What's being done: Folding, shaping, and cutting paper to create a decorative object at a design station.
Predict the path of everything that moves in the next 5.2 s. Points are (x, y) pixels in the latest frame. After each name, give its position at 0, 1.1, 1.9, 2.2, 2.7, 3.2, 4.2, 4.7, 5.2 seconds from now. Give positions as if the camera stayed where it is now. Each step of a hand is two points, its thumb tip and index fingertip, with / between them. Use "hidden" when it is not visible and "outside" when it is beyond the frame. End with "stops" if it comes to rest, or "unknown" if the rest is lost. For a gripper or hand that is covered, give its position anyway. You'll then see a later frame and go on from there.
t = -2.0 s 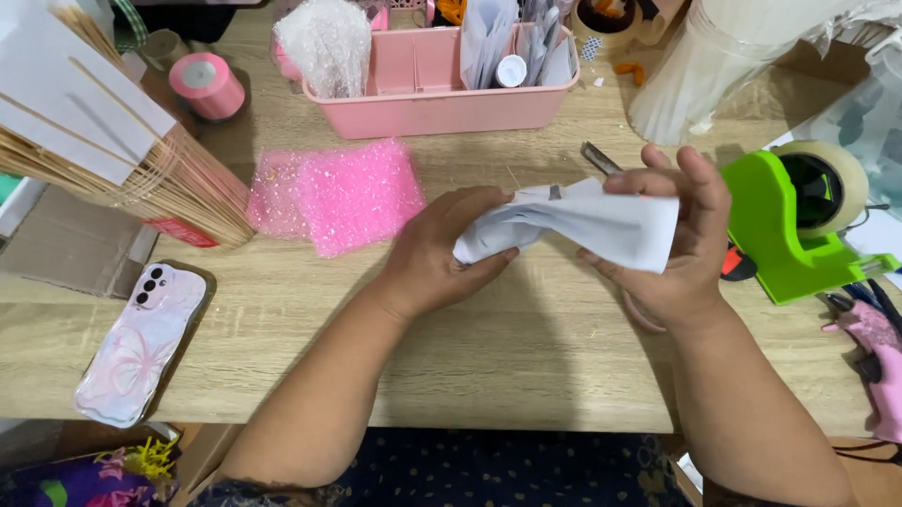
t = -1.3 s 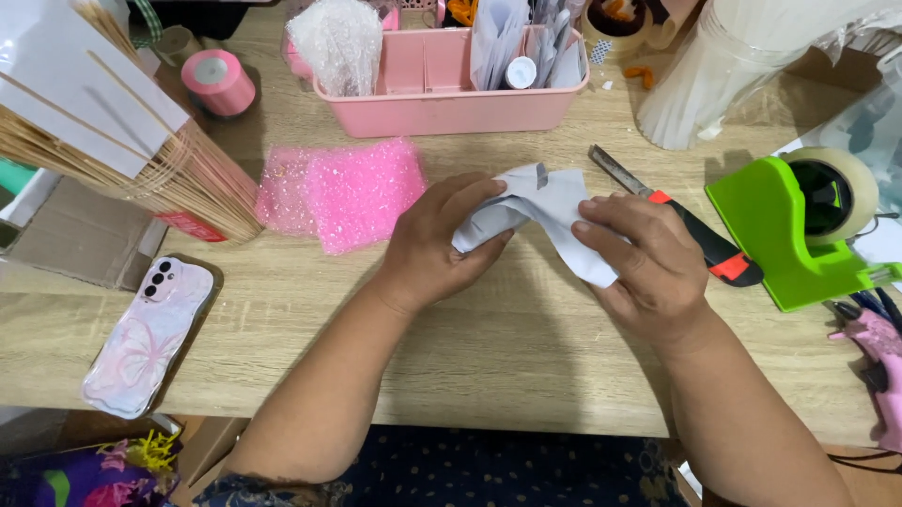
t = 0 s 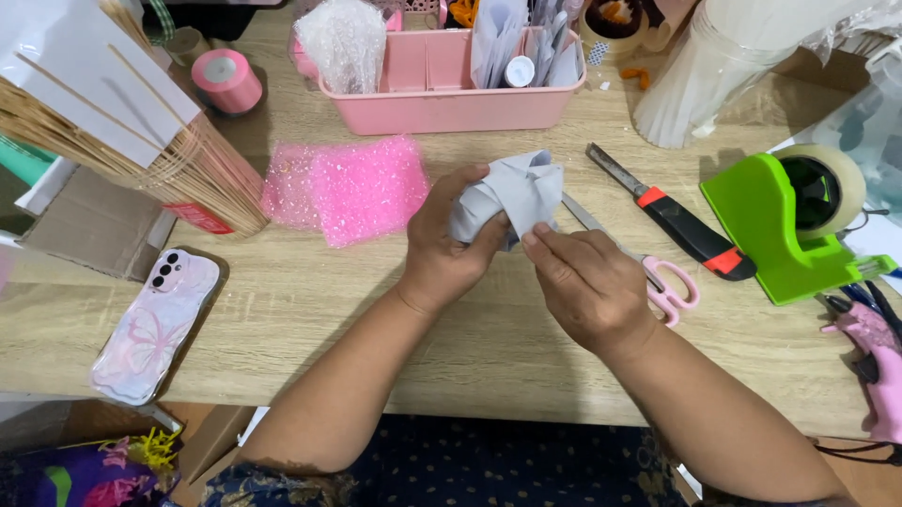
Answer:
folded white paper bundle: (507, 197) (476, 181) (517, 203) (488, 195) (493, 196) (486, 188) (484, 183) (488, 190) (494, 207)
left hand: (502, 214)/(480, 171) (480, 195)/(426, 158) (519, 252)/(493, 187) (490, 230)/(461, 168) (497, 229)/(468, 172) (492, 224)/(459, 163) (500, 217)/(454, 172) (502, 221)/(465, 178) (512, 232)/(486, 189)
right hand: (542, 242)/(519, 240) (494, 274)/(505, 224) (532, 248)/(560, 185) (646, 235)/(691, 156) (851, 241)/(844, 251) (865, 280)/(877, 312) (528, 206)/(540, 203) (534, 211)/(550, 209) (539, 240)/(560, 185)

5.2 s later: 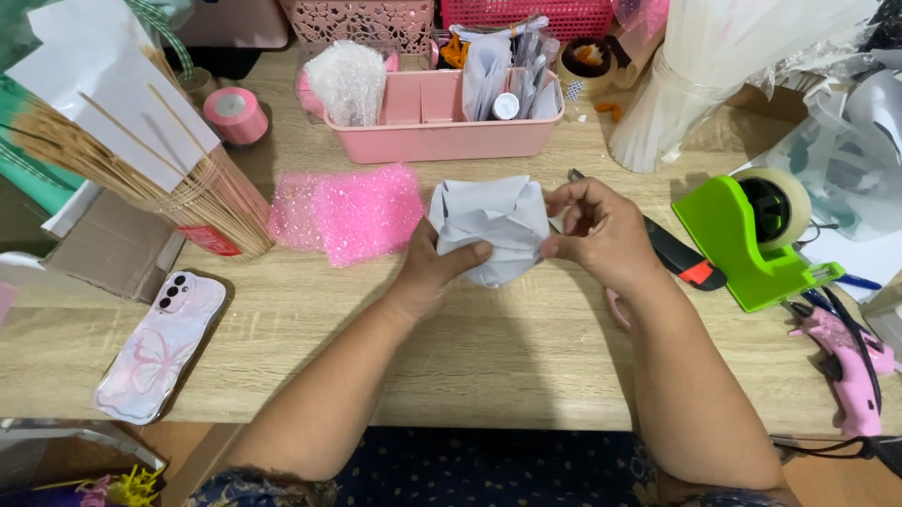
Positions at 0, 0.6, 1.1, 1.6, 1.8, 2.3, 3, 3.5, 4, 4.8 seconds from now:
folded white paper bundle: (489, 225) (492, 220) (498, 220) (507, 227) (508, 232) (489, 260) (485, 257) (497, 262) stops
clear plastic tub of paper and plastic scraps: (843, 158) (843, 158) (843, 158) (843, 158) (843, 158) (843, 158) (843, 158) (843, 158) (843, 158) outside
left hand: (506, 247)/(481, 210) (501, 243)/(478, 190) (475, 223)/(465, 179) (486, 226)/(469, 174) (485, 228)/(473, 174) (466, 244)/(440, 168) (411, 246)/(350, 183) (518, 282)/(509, 225) (524, 282)/(517, 235) (525, 282)/(516, 237)
right hand: (532, 255)/(549, 205) (518, 254)/(519, 197) (499, 313)/(562, 174) (485, 279)/(524, 188) (489, 275)/(519, 196) (491, 338)/(485, 233) (459, 345)/(457, 243) (705, 169)/(725, 135) (853, 160)/(828, 195) (832, 155)/(767, 199)

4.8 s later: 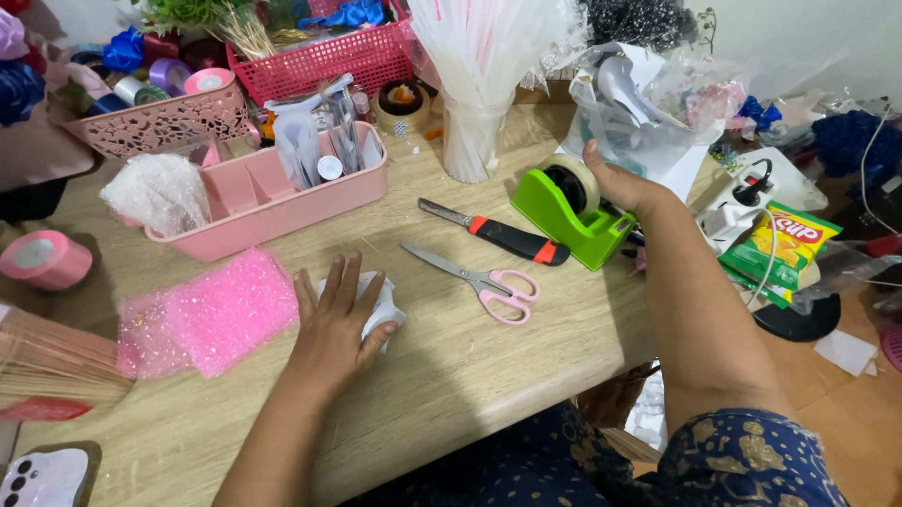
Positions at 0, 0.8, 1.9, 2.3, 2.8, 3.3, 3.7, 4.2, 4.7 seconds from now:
green tape dispenser: (571, 211) (569, 233) stops
clear plastic tub of paper and plastic scraps: (641, 113) (635, 119) (572, 121) (581, 123) stops
right hand: (589, 132)/(576, 173) (652, 139)/(668, 131) (588, 143)/(601, 115) (659, 153)/(701, 172) (690, 125)/(693, 128) (664, 127)/(661, 126) (662, 122)/(660, 132) (679, 135)/(680, 115) (637, 199)/(640, 184)

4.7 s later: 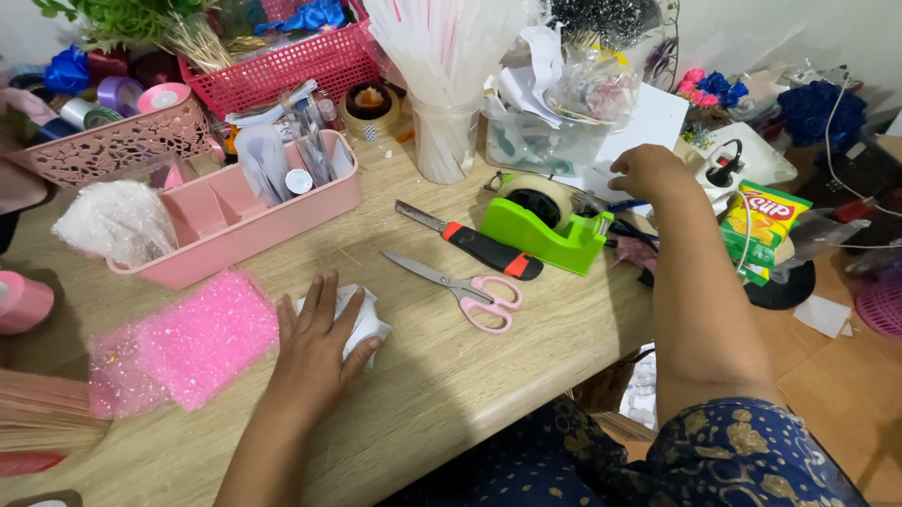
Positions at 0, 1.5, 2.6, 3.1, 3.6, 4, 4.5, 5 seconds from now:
right hand: (612, 186)/(614, 170) (598, 191)/(588, 174) (620, 174)/(606, 166) (634, 176)/(617, 161) (630, 178)/(622, 160) (702, 162)/(685, 178) (720, 170)/(687, 158) (683, 185)/(681, 154)

